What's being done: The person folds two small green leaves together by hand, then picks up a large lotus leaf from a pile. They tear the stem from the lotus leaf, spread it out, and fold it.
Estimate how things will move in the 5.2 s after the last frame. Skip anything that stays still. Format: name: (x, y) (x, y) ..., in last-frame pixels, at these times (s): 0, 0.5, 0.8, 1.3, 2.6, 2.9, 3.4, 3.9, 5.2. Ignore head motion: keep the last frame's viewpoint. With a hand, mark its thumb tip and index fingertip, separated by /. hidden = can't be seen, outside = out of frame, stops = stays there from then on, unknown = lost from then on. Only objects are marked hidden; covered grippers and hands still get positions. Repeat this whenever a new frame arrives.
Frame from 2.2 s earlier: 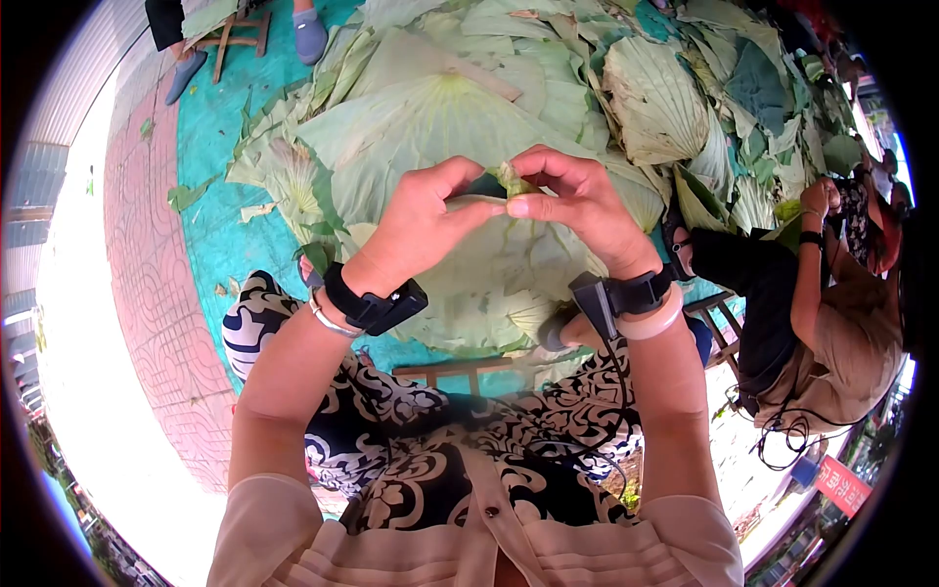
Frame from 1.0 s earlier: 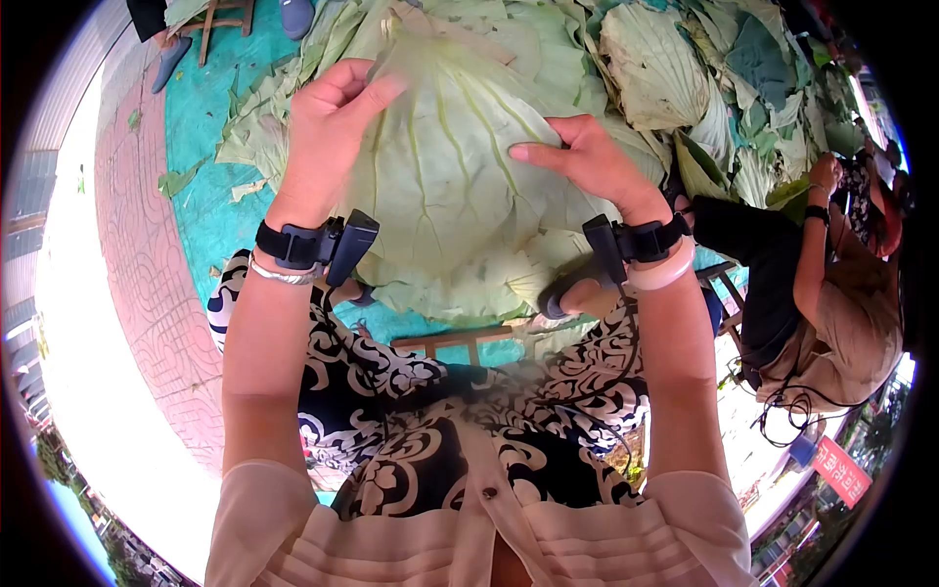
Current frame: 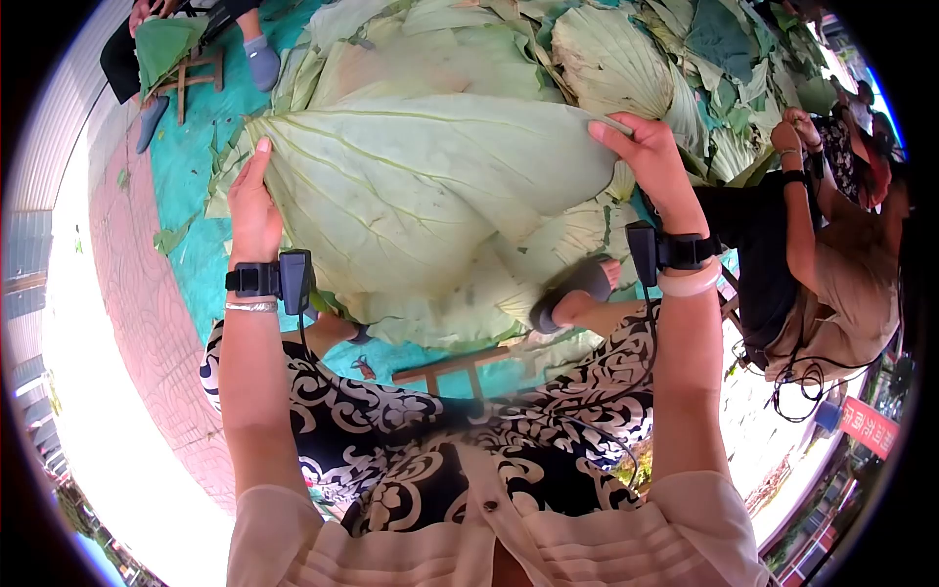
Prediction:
large green lotus leaf: (425, 176) (457, 198) (485, 197) (440, 189) (507, 230) (525, 226) (522, 251) (519, 268) (564, 300)
left hand: (265, 141)/(280, 140) (276, 142)/(297, 137) (274, 113)/(297, 114) (291, 65)/(290, 71) (546, 81)/(475, 51) (439, 66)/(429, 29) (507, 116)/(501, 68) (467, 82)/(458, 63) (586, 219)/(574, 208)
right hand: (596, 128)/(596, 132) (644, 103)/(641, 118) (680, 98)/(674, 113) (667, 114)/(677, 99) (542, 182)/(525, 163) (587, 180)/(573, 179) (603, 194)/(574, 183) (625, 219)/(584, 195) (622, 222)/(606, 166)

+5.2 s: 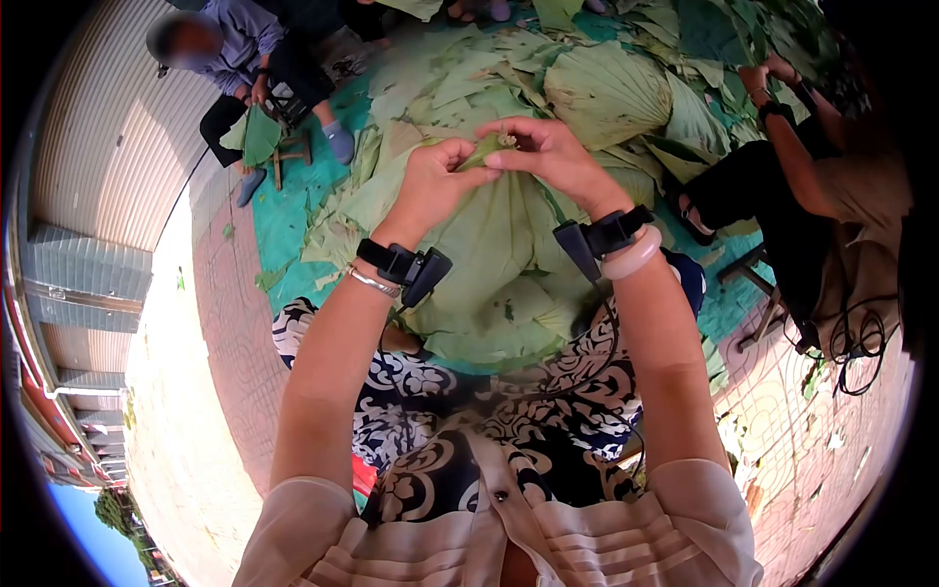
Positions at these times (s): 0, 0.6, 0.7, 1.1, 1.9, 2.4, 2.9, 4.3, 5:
large green lotus leaf: (487, 232) (490, 235) (489, 232) (498, 225) (496, 218) (495, 221) (493, 223) (475, 191) (433, 197)
left hand: (490, 174)/(478, 169) (483, 170)/(479, 171) (485, 168)/(480, 170) (485, 172)/(450, 184) (463, 197)/(458, 205) (454, 190)/(459, 194) (460, 190)/(457, 196) (359, 233)/(359, 234) (307, 218)/(309, 208)
right hand: (492, 160)/(481, 134) (492, 162)/(488, 142) (492, 158)/(490, 141) (494, 147)/(492, 133) (516, 128)/(510, 115) (517, 131)/(508, 117) (514, 133)/(505, 116) (580, 84)/(572, 72) (567, 152)/(551, 128)

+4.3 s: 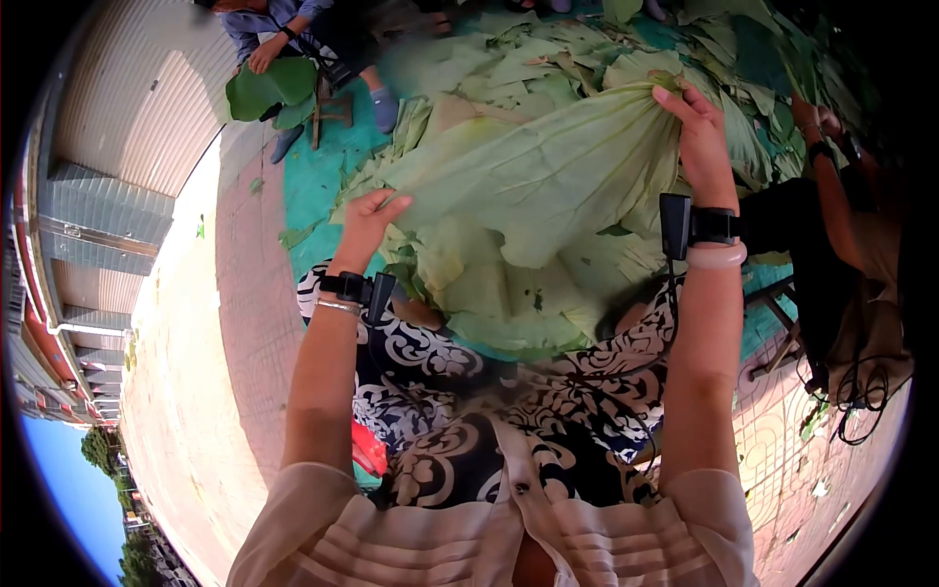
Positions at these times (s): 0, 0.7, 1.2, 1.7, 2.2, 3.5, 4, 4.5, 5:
large green lotus leaf: (540, 176) (499, 174) (473, 227) (472, 224) (484, 228) (485, 133) (499, 142) (497, 174) (517, 191)
left hand: (408, 200)/(407, 201) (354, 177)/(357, 167) (351, 173)/(357, 162) (352, 167)/(358, 155) (371, 179)/(372, 162) (428, 124)/(438, 128) (425, 134)/(438, 140) (432, 155)/(422, 149) (470, 179)/(468, 156)
right hand: (661, 90)/(652, 77) (645, 155)/(633, 127) (598, 226)/(574, 201) (595, 229)/(571, 203) (582, 182)/(565, 159) (498, 205)/(518, 149) (539, 185)/(544, 179) (558, 175)/(563, 176) (563, 164)/(572, 167)

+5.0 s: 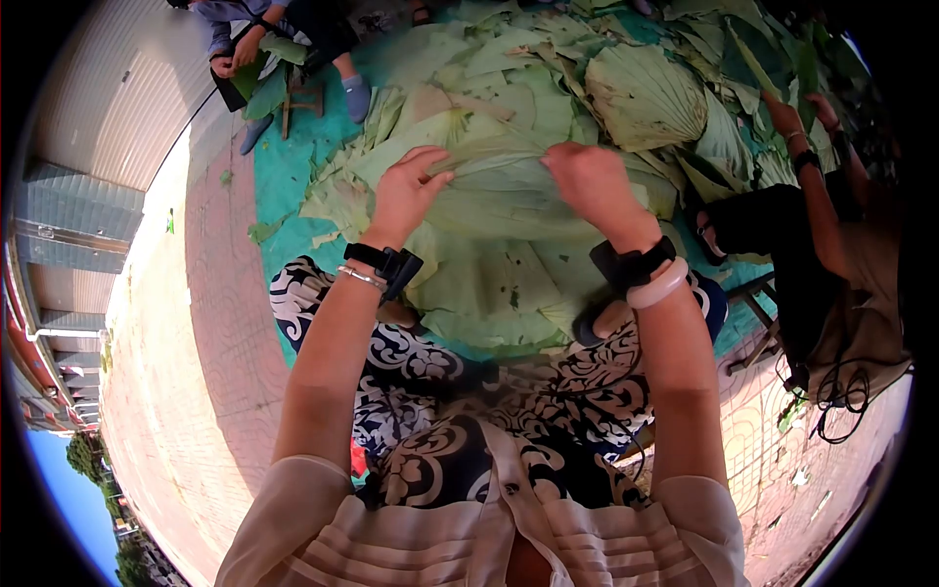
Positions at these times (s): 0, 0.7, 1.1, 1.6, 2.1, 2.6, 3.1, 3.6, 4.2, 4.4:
large green lotus leaf: (499, 191) (509, 203) (517, 215) (481, 195) (452, 174) (508, 187) (523, 176) (515, 168) (514, 159) (522, 160)
left hand: (448, 177)/(447, 153) (481, 181)/(481, 176) (487, 184)/(489, 179) (394, 157)/(392, 155) (378, 153)/(375, 150) (406, 159)/(402, 151) (459, 134)/(457, 127) (471, 139)/(467, 135) (525, 118)/(527, 113) (535, 105)/(536, 104)
right hand: (550, 165)/(559, 167) (526, 172)/(518, 149) (527, 182)/(526, 182) (589, 158)/(593, 157) (572, 130)/(599, 89) (607, 118)/(603, 118) (608, 128)/(628, 149) (594, 113)/(608, 129) (568, 111)/(578, 123) (570, 118)/(580, 127)

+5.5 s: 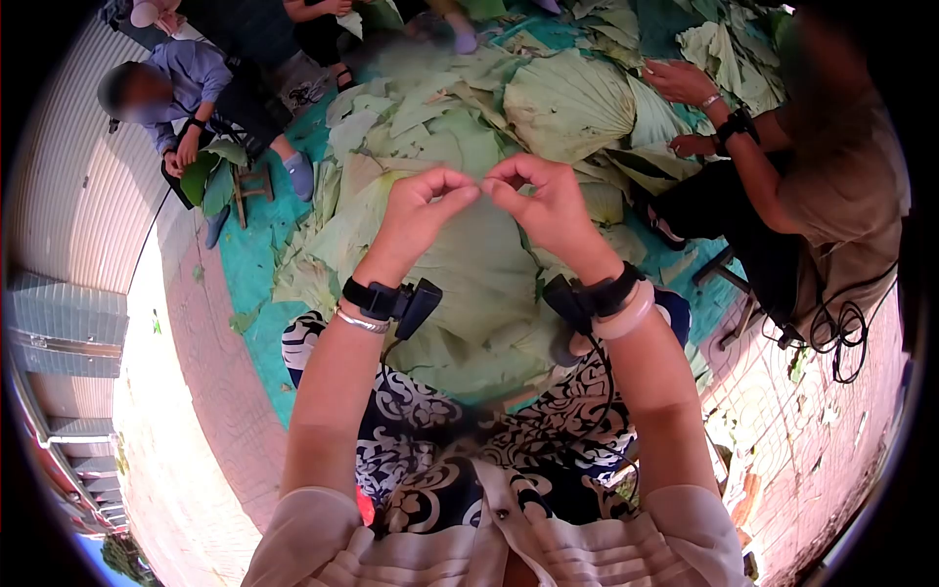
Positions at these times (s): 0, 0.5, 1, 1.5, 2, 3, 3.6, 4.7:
large green lotus leaf: (477, 264) (477, 258) (491, 290) (490, 288) (490, 282) (478, 265) (477, 273) (487, 271)
left hand: (469, 193)/(472, 191) (454, 204)/(453, 202) (455, 207)/(448, 205) (459, 217)/(455, 214) (447, 223)/(445, 220) (461, 227)/(460, 219) (456, 236)/(457, 227) (461, 235)/(461, 229)
right hand: (492, 187)/(493, 182) (499, 176)/(499, 173) (473, 219)/(462, 193) (482, 221)/(481, 209) (488, 219)/(487, 208) (485, 219)/(483, 214) (486, 223)/(486, 223) (499, 214)/(495, 211)

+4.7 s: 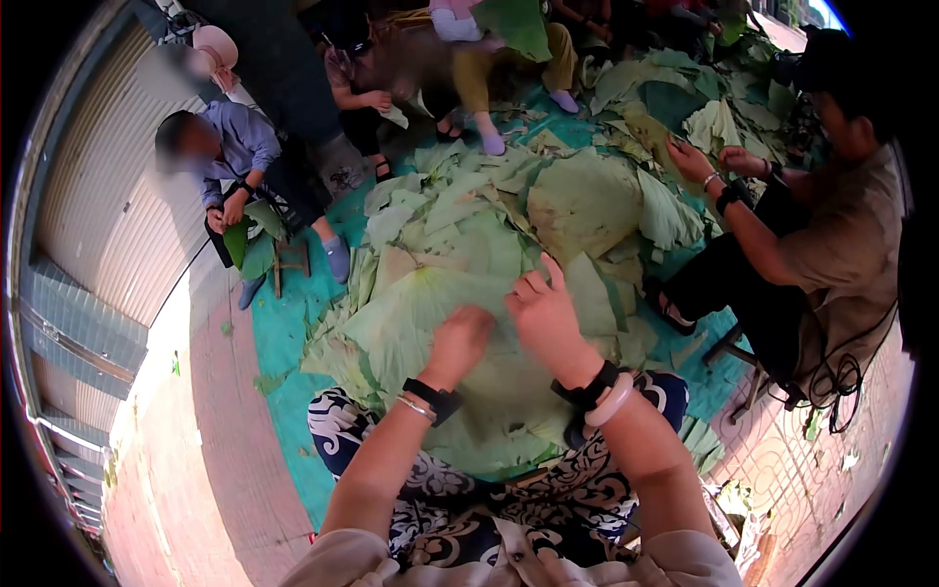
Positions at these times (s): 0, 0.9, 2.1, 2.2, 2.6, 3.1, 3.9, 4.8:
large green lotus leaf: (506, 360) (532, 372) (540, 373) (540, 373) (538, 370) (540, 356) (537, 350) (527, 350)
left hand: (485, 329)/(485, 323) (492, 335)/(492, 331) (496, 339)/(497, 330) (496, 340)/(497, 330) (494, 335)/(494, 331) (483, 346)/(480, 340) (473, 349)/(467, 341) (461, 356)/(457, 343)
right hand: (518, 311)/(514, 309) (513, 326)/(515, 323) (519, 326)/(519, 324) (519, 326)/(518, 324) (525, 323)/(522, 320) (535, 310)/(532, 306) (540, 308)/(535, 305) (528, 306)/(528, 305)

